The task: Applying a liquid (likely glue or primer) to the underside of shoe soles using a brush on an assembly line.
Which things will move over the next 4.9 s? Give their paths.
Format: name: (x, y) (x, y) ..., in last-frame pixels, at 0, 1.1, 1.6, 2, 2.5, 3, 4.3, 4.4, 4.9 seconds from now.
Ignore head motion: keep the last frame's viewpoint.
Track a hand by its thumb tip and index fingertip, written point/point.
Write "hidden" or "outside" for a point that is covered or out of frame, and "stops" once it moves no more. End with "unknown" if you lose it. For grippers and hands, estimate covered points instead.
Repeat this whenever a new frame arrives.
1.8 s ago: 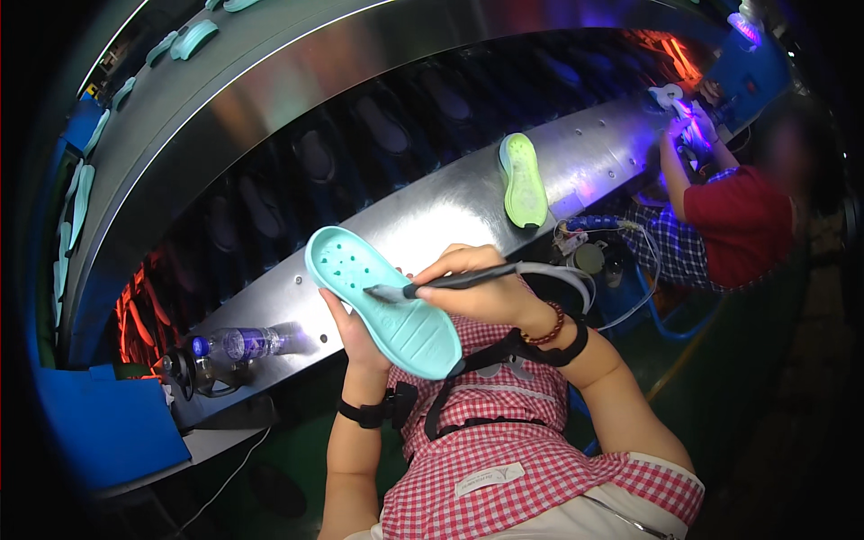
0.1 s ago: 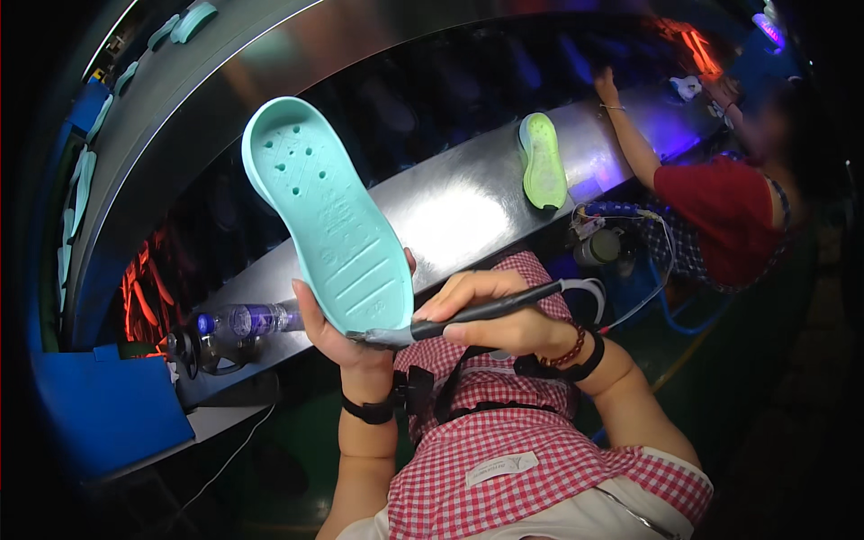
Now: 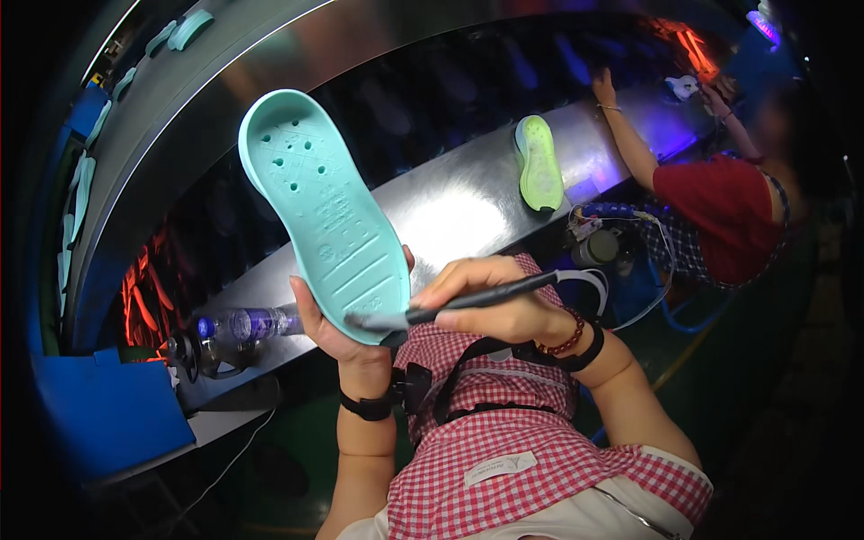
black glue brush with feed tube: (448, 306) (484, 321) (509, 297) (509, 206) (508, 225) (512, 210) (514, 213) (524, 213) (513, 220)
turquoise shoe sole: (328, 220) (441, 265) (423, 283) (421, 256) (117, 182) (103, 145) stops
turquoise shoe sole: hidden hidden hidden (171, 41) (171, 41) (171, 41) outside outside (375, 262)
left hand: (286, 281)/(331, 222) (380, 269)/(413, 264) (378, 286)/(404, 286) (373, 275)/(412, 262) (70, 254)/(107, 179) (93, 89)/(105, 82) (249, 18)/(236, 27) (206, 39)/(210, 43) (323, 265)/(386, 251)
right hand: (444, 313)/(427, 296) (487, 342)/(462, 337) (517, 309)/(490, 304) (493, 210)/(479, 200) (521, 225)/(503, 215) (516, 211)/(502, 205) (519, 219)/(508, 205) (520, 222)/(513, 202) (516, 229)/(508, 209)

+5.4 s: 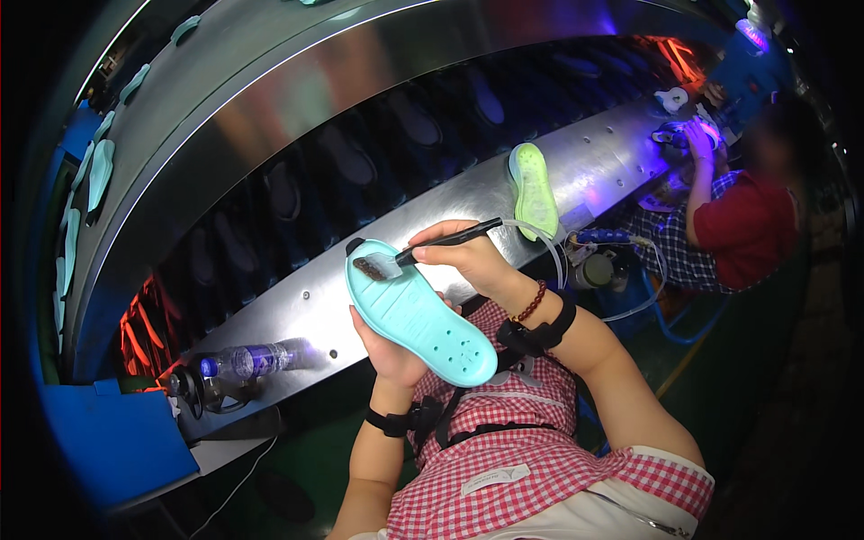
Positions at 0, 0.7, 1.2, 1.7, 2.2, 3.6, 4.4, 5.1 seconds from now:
black glue brush with feed tube: (429, 247) (436, 265) (457, 343) (460, 298) (467, 297) (461, 308) (482, 341) (486, 324)
turquoise shoe sole: (417, 315) (414, 316) (403, 319) (415, 308) (390, 304) (353, 302) (350, 307) (334, 307)
left hand: (349, 305)/(413, 271) (340, 300)/(401, 265) (340, 309)/(392, 278) (344, 298)/(399, 261) (324, 303)/(383, 263) (291, 325)/(325, 266) (287, 332)/(327, 266) (255, 345)/(299, 256)
right hand: (419, 254)/(411, 244) (422, 280)/(413, 269) (460, 362)/(444, 351) (453, 314)/(443, 299) (463, 313)/(454, 305) (448, 323)/(438, 308) (477, 363)/(464, 353) (476, 348)/(460, 330)

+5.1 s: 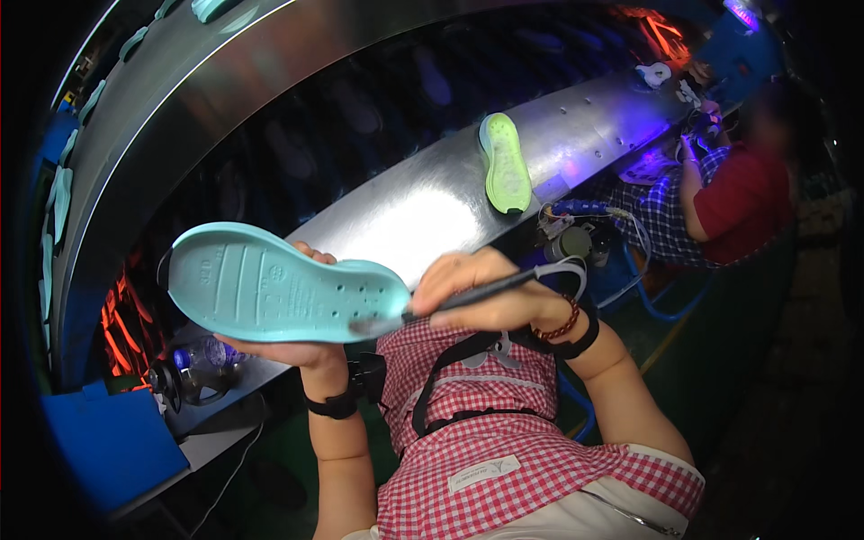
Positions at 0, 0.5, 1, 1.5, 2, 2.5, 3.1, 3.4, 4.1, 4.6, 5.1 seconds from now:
black glue brush with feed tube: (448, 302) (444, 315) (470, 323) (484, 288) (445, 271) (445, 295) (461, 290) (452, 298) (437, 295) (448, 319) (484, 303)
turquoise shoe sole: (286, 289) (324, 216) (427, 266) (391, 272) (375, 300) (357, 307) (307, 292) (290, 296) (307, 220) (386, 224) (411, 293)
left hand: (216, 332)/(252, 238) (281, 292)/(335, 238) (367, 271)/(403, 255) (301, 309)/(356, 284) (293, 281)/(359, 233) (272, 304)/(342, 241) (218, 335)/(261, 240) (197, 333)/(240, 232) (263, 301)/(303, 238) (307, 264)/(359, 241) (362, 294)/(389, 286)
right hand: (439, 328)/(420, 309) (436, 336)/(418, 321) (471, 342)/(447, 337) (489, 306)/(469, 294) (432, 289)/(421, 273) (430, 310)/(415, 295) (450, 311)/(435, 294) (451, 312)/(435, 298) (426, 315)/(410, 298) (442, 342)/(421, 329) (480, 326)/(451, 323)

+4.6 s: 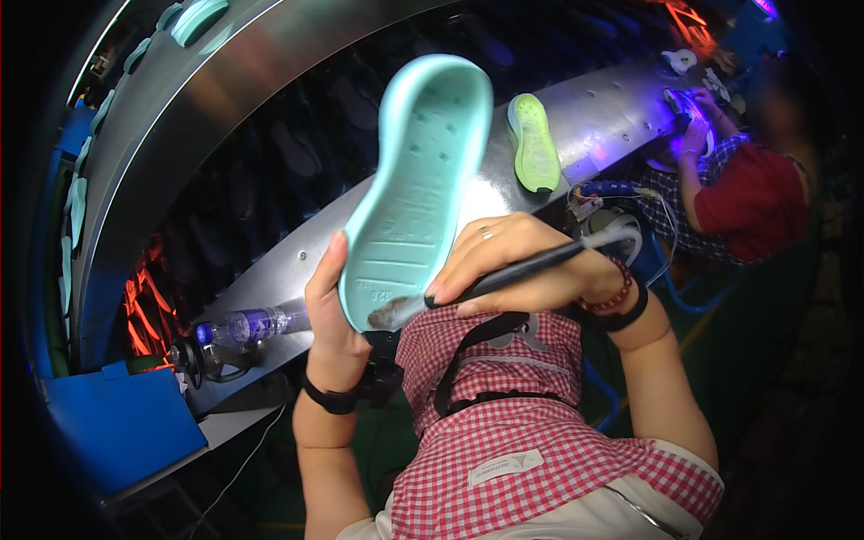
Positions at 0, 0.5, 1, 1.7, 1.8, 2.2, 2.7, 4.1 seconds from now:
black glue brush with feed tube: (475, 286) (511, 272) (519, 259) (488, 296) (558, 248) (523, 217) (524, 217) (476, 295)
turquoise shoe sole: (413, 197) (437, 266) (419, 269) (383, 239) (286, 223) (78, 201) stops
turquoise shoe sole: (198, 20) (198, 20) (198, 20) (198, 20) (198, 20) (198, 20) (132, 58) (393, 273)
left hand: (334, 233)/(386, 212) (389, 263)/(416, 259) (376, 275)/(405, 266) (321, 280)/(357, 256) (220, 295)/(273, 250) (74, 169)/(88, 152) (149, 81)/(138, 71) (326, 262)/(382, 228)
right hand: (469, 310)/(447, 295) (507, 295)/(478, 291) (512, 287)/(489, 276) (503, 307)/(487, 293) (572, 262)/(552, 241) (536, 216)/(519, 202) (530, 223)/(522, 202) (469, 314)/(453, 302)

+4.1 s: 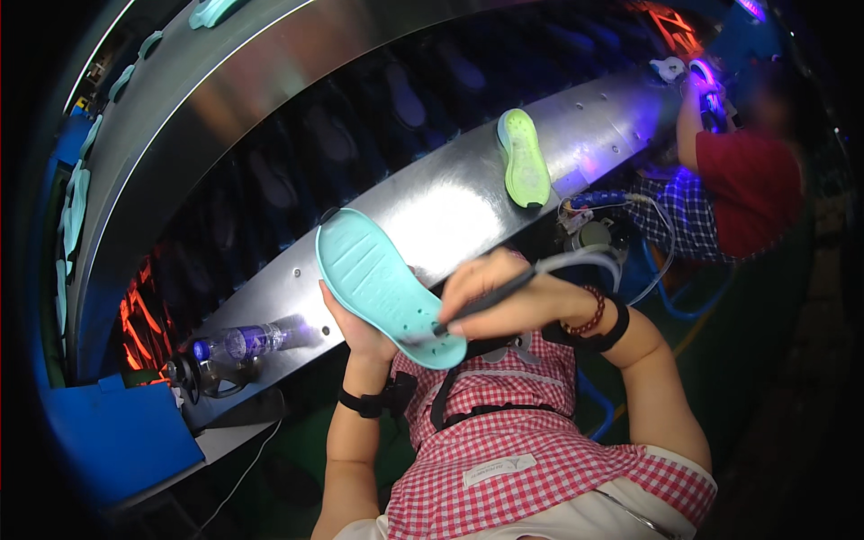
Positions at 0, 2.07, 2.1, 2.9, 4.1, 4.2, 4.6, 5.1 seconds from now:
black glue brush with feed tube: (467, 310) (494, 317) (490, 309) (506, 325) (460, 305) (475, 336) (439, 314) (445, 306)
turquoise shoe sole: (386, 290) (432, 255) (434, 264) (375, 289) (322, 287) (317, 290) (339, 243) (324, 222)
left hand: (321, 280)/(375, 247) (367, 281)/(413, 269) (371, 284)/(418, 272) (265, 307)/(314, 281) (255, 310)/(300, 238) (245, 312)/(291, 236) (283, 313)/(328, 245) (272, 303)/(324, 235)
right hand: (461, 329)/(445, 318) (490, 339)/(469, 334) (486, 327)/(466, 322) (506, 344)/(489, 337) (454, 329)/(435, 314) (470, 361)/(449, 351) (439, 325)/(421, 310) (439, 327)/(417, 313)

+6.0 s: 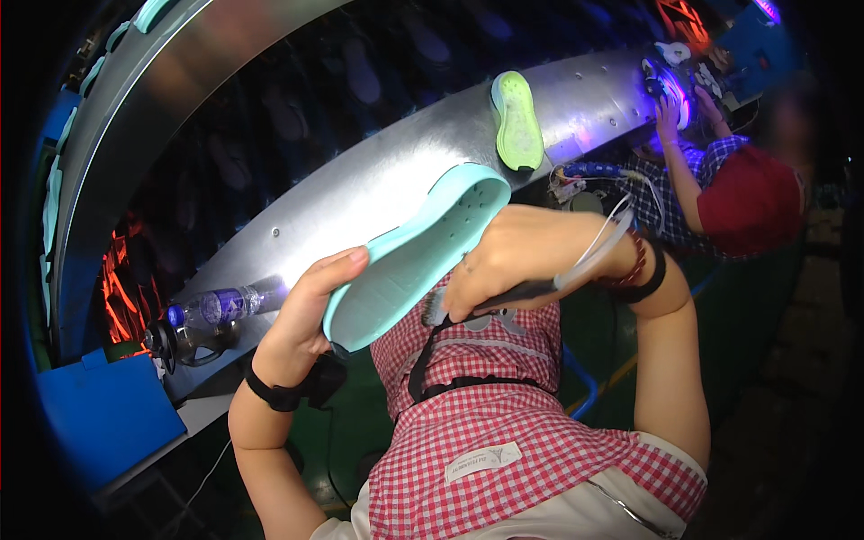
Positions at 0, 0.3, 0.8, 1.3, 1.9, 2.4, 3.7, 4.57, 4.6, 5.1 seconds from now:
black glue brush with feed tube: (489, 297) (497, 277) (429, 248) (434, 245) (423, 231) (501, 204) (511, 205) (388, 216) (382, 229) (402, 246)
turquoise shoe sole: (413, 256) (401, 256) (391, 223) (385, 218) (362, 225) (91, 181) hidden hidden hidden hidden
turquoise shoe sole: (153, 12) (153, 12) (153, 12) (153, 12) (153, 12) (153, 12) (130, 109) (395, 259) (390, 259) (374, 261)
left hand: (364, 251)/(390, 252) (350, 255)/(379, 250) (330, 245)/(372, 229) (328, 245)/(366, 229) (317, 250)/(355, 231) (58, 260)/(77, 189) (101, 155)/(106, 136) (318, 248)/(368, 209) (315, 249)/(358, 209) (292, 249)/(345, 205)
right hand: (482, 314)/(459, 314) (492, 293)/(467, 287) (421, 263)/(407, 252) (423, 256)/(414, 247) (411, 237)/(403, 218) (524, 198)/(506, 190) (514, 208)/(507, 192) (382, 229)/(375, 214) (374, 246)/(366, 228) (393, 269)/(379, 246)

